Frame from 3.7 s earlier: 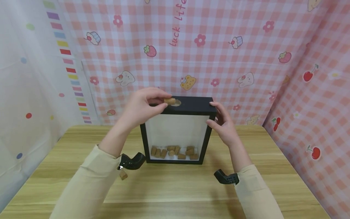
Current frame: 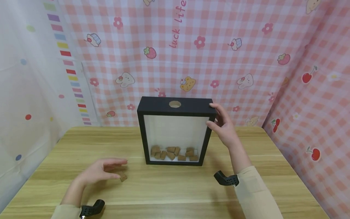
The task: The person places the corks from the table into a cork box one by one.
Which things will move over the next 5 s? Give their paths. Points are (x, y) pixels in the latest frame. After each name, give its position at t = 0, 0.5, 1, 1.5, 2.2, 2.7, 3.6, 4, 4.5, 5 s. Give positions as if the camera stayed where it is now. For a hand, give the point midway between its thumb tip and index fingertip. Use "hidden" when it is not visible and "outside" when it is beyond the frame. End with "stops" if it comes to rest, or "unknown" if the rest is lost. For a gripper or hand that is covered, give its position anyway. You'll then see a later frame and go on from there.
small brown cork: (123, 177) (123, 177) (123, 176) (120, 176) (122, 167) (125, 153) (143, 108) (159, 100) (173, 99) hidden
left hand: (125, 166) (127, 173) (127, 174) (123, 173) (126, 165) (128, 152) (144, 109) (158, 100) (172, 97) (175, 98)

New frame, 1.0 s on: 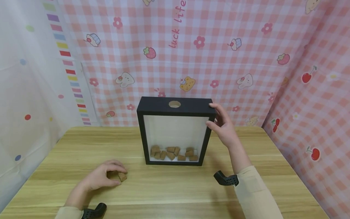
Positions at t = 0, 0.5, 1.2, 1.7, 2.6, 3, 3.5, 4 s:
small brown cork: (122, 176) (119, 176) (121, 167) (124, 154) (142, 108) (158, 100) (173, 99) hidden
left hand: (126, 174) (123, 173) (125, 165) (127, 153) (143, 109) (158, 100) (172, 97) (175, 98)

